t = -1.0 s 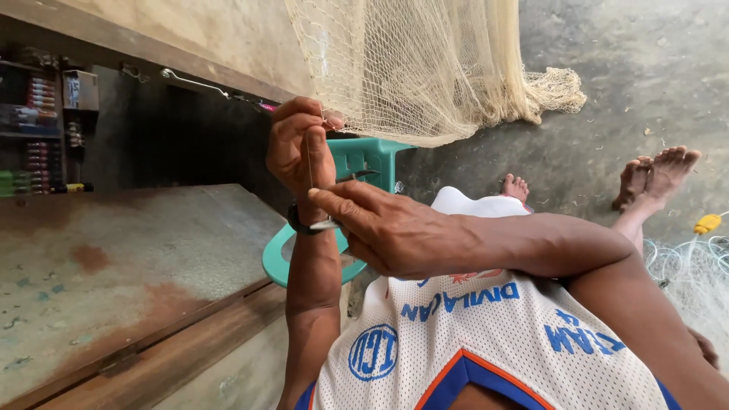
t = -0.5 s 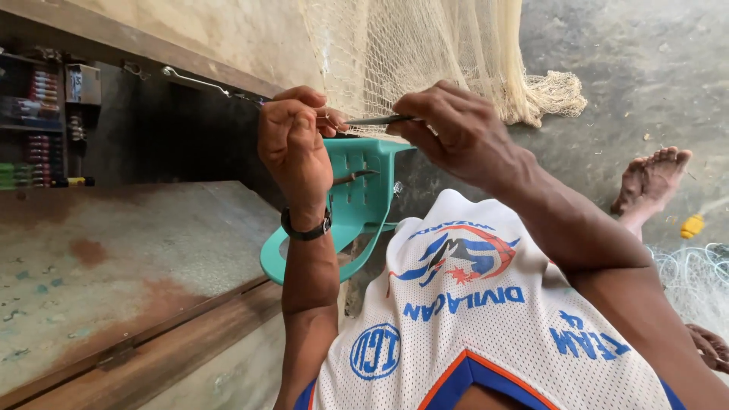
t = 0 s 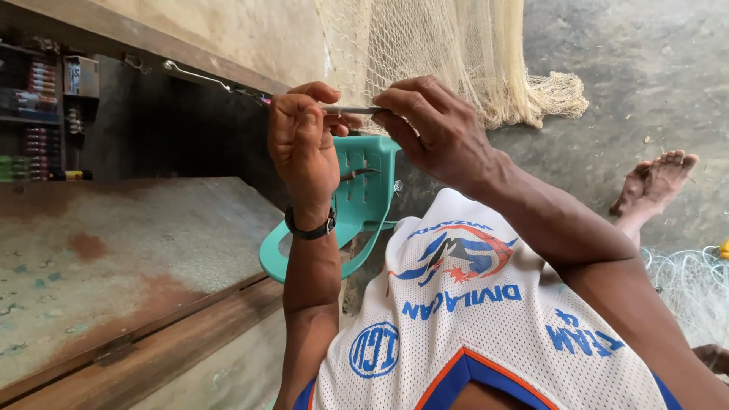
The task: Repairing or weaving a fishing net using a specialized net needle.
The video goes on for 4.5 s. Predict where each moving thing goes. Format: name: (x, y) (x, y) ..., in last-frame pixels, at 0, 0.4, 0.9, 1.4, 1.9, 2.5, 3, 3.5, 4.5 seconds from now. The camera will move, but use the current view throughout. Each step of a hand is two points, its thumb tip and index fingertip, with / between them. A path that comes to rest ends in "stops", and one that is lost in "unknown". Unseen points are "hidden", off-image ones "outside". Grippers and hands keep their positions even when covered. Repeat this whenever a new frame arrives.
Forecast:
gray net needle: (362, 110) (363, 117) (418, 151) (422, 95) (418, 98) (359, 132) (433, 135) (557, 140) (367, 192)
beige fishing net: (431, 55) (453, 54) (450, 38) (434, 45) (431, 46) (442, 54) (441, 58) (431, 66) (422, 68)
left hand: (311, 111)/(318, 115) (348, 121)/(347, 121) (337, 112)/(342, 115) (321, 123)/(329, 126) (326, 126)/(333, 127) (342, 129)/(348, 129) (343, 112)/(348, 115) (329, 113)/(330, 120) (309, 85)/(294, 86)
right hand: (379, 116)/(380, 102) (359, 130)/(348, 105) (440, 142)/(414, 128) (386, 117)/(376, 102) (384, 117)/(377, 103) (377, 148)/(359, 128) (402, 288)/(401, 304) (593, 151)/(589, 128) (370, 199)/(362, 187)

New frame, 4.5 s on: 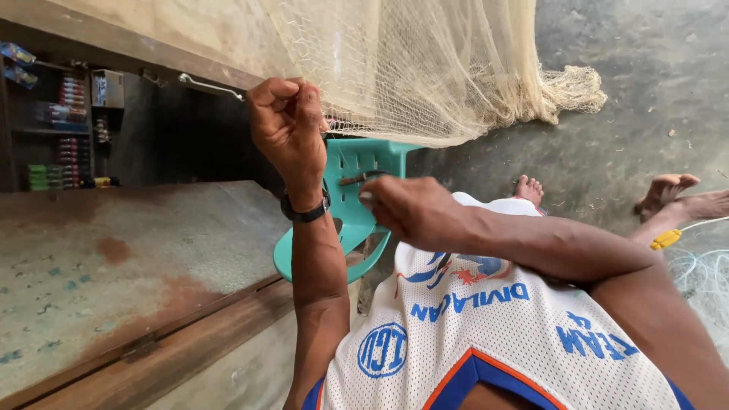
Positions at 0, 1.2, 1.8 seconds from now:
gray net needle: (370, 194) (354, 145) (351, 142)
left hand: (310, 90)/(296, 92) (300, 143)/(295, 134) (312, 139)/(307, 130)
right hand: (373, 200)/(365, 189) (357, 160)/(344, 141) (355, 152)/(351, 134)

